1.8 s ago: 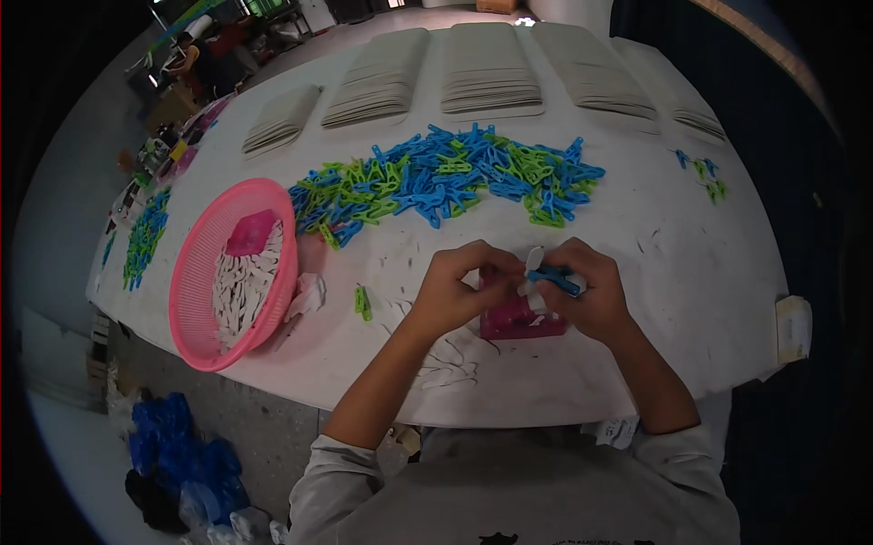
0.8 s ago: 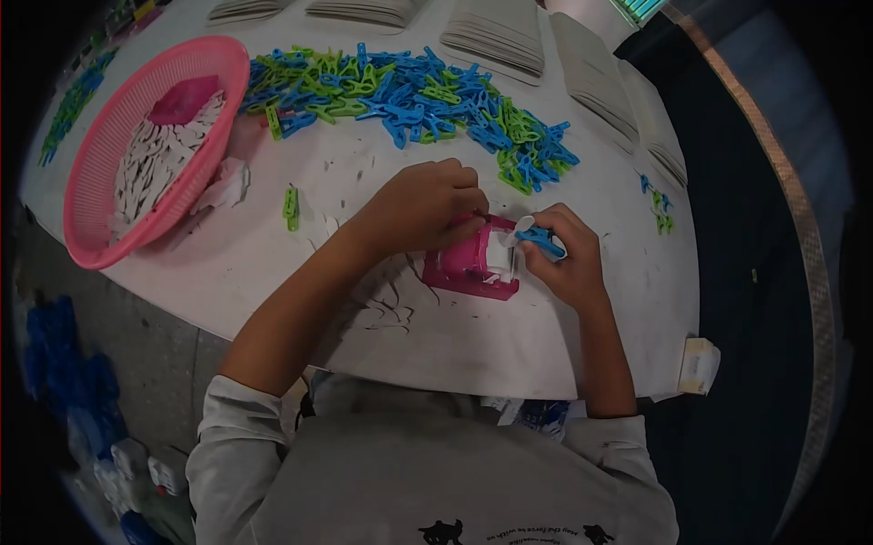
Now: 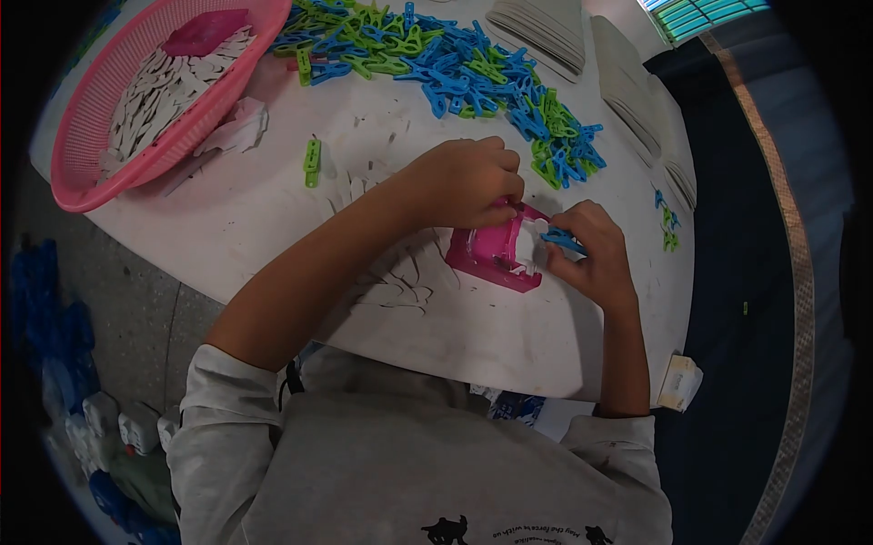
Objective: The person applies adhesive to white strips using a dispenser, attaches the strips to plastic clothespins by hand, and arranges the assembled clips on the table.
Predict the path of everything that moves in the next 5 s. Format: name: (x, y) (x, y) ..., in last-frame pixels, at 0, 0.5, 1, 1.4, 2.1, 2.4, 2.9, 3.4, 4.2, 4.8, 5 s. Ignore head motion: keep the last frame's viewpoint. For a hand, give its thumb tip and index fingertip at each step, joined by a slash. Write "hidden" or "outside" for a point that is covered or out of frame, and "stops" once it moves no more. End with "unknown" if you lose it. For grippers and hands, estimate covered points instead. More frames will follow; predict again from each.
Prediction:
blue clothespin: (562, 240) (557, 246) (565, 254) (569, 256) (617, 230) (594, 234) (572, 242) (570, 242) (599, 228) (628, 252) (629, 256)
white strip: (540, 241) (540, 247) (544, 247) (550, 251) (619, 223) (604, 225) (583, 233) (579, 232) (604, 213) (617, 242) (619, 247)
left hand: (505, 213)/(508, 199) (506, 216)/(509, 201) (505, 217)/(508, 200) (503, 213)/(507, 199) (565, 244)/(591, 163) (560, 247)/(578, 165) (560, 247)/(580, 179) (558, 241)/(580, 180) (542, 175)/(537, 107) (533, 163)/(542, 128) (535, 162)/(540, 130)
right hand: (552, 249)/(556, 226) (551, 256)/(554, 235) (562, 262)/(563, 243) (572, 262)/(571, 249) (620, 236)/(615, 214) (598, 241)/(583, 219) (569, 247)/(566, 228) (563, 253)/(563, 229) (610, 234)/(588, 217) (611, 245)/(645, 240) (610, 252)/(646, 251)

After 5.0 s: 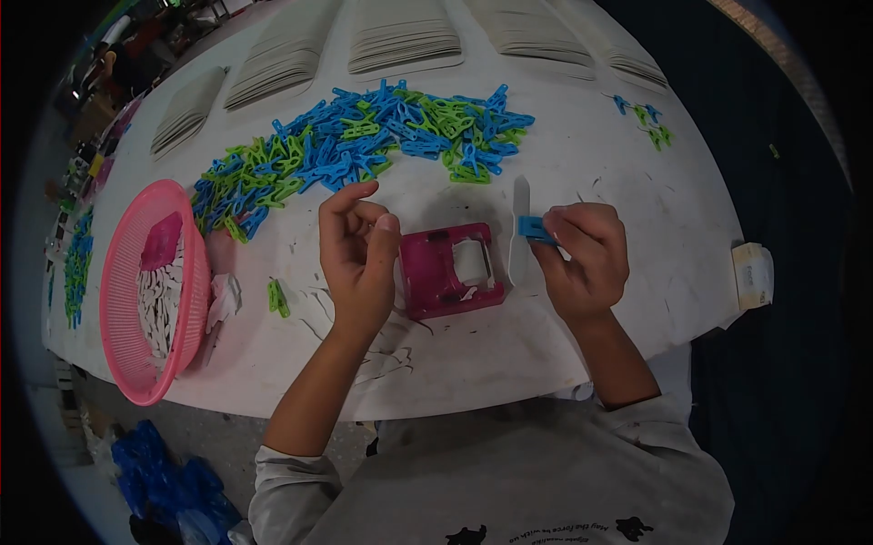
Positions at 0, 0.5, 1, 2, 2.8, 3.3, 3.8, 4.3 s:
blue clothespin: (537, 230) (539, 253) (528, 253) (548, 229) (567, 161) (613, 181) (612, 180) (628, 129)
white strip: (520, 229) (512, 250) (507, 231) (516, 223) (551, 149) (601, 172) (604, 174) (621, 122)
left hand: (383, 216)/(371, 185) (383, 215)/(377, 188) (388, 214)/(386, 194) (391, 218)/(383, 195) (383, 220)/(377, 198) (403, 231)/(395, 211) (402, 231)/(396, 212) (394, 229)/(386, 210)
right hand: (524, 235)/(544, 217) (522, 253)/(530, 246) (515, 253)/(526, 233) (528, 230)/(532, 231) (564, 170)/(564, 164) (611, 179)/(617, 187) (609, 192)/(619, 197) (627, 138)/(632, 142)

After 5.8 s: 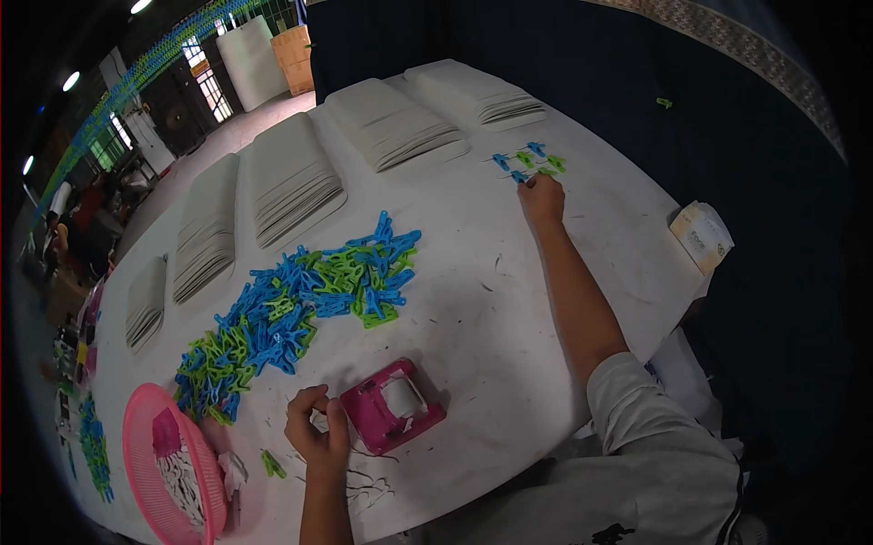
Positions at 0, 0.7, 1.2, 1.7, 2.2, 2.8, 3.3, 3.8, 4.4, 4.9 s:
white strip: hidden hidden hidden hidden hidden hidden hidden (317, 413) (369, 407) (365, 396)
left hand: (332, 399)/(320, 389) (332, 398)/(318, 386) (333, 398)/(318, 387) (333, 399)/(319, 387) (333, 401)/(320, 388) (328, 394)/(319, 386) (334, 438)/(332, 422) (309, 429)/(303, 420) (368, 420)/(349, 411) (360, 409)/(343, 399)
right hand: (522, 186)/(528, 188) (523, 187)/(529, 187) (523, 187)/(530, 187) (523, 186)/(530, 187) (523, 186)/(530, 187) (478, 231)/(486, 215) (417, 308)/(409, 291) (423, 315)/(412, 301) (393, 397)/(382, 401) (388, 397)/(379, 395)

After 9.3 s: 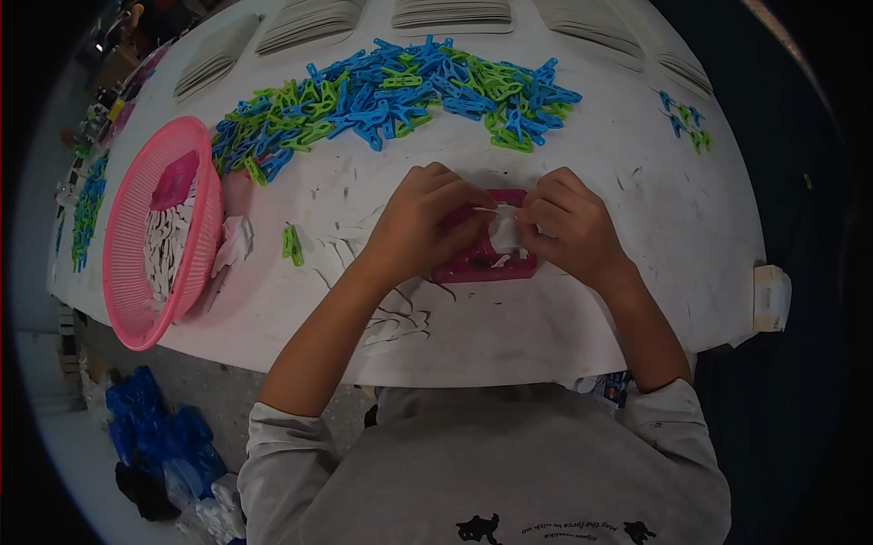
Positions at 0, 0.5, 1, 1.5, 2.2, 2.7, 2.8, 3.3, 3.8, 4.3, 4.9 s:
white strip: (501, 210) (506, 209) (508, 210) (522, 185) (518, 206) (514, 207) (514, 208) (507, 211) (504, 216) (509, 217) (528, 219)
left hand: (470, 221)/(485, 204) (483, 226)/(485, 211) (476, 225)/(485, 212) (475, 201)/(478, 186) (470, 198)/(479, 185) (478, 213)/(488, 199) (478, 215)/(490, 201) (475, 222)/(494, 205) (472, 232)/(494, 215) (477, 234)/(498, 217) (490, 232)/(495, 219)
right hand: (523, 222)/(528, 217) (533, 220)/(535, 216) (535, 219)/(534, 213) (562, 204)/(566, 177) (573, 187)/(567, 166) (539, 216)/(529, 203) (538, 216)/(527, 204) (534, 222)/(517, 213) (533, 228)/(517, 222) (537, 231)/(523, 221) (552, 221)/(532, 206)

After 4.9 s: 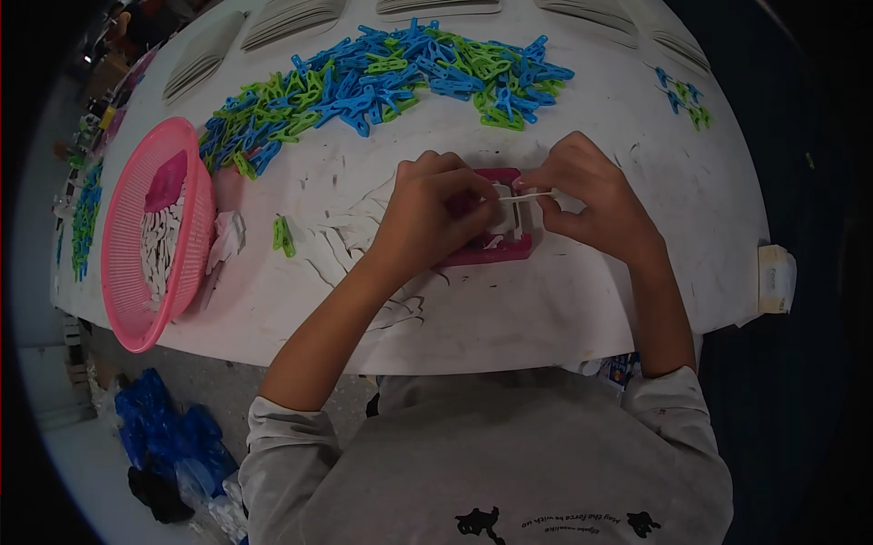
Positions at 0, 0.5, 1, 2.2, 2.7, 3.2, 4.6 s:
white strip: (520, 198) (512, 191) (492, 177) (478, 182) (478, 180) (473, 167) (500, 180)
blue clothespin: hidden hidden hidden (542, 130) (553, 145) (544, 164) (522, 192)
left hand: (481, 213)/(486, 199) (492, 213)/(498, 192) (489, 196)/(487, 178) (461, 188)/(458, 169) (459, 193)/(461, 167) (449, 184)/(458, 153) (474, 202)/(476, 179)
right hand: (545, 199)/(523, 183) (514, 192)/(502, 162) (555, 240)/(648, 121) (539, 143)/(543, 119) (555, 157)/(560, 136) (540, 176)/(533, 146) (520, 209)/(510, 179)

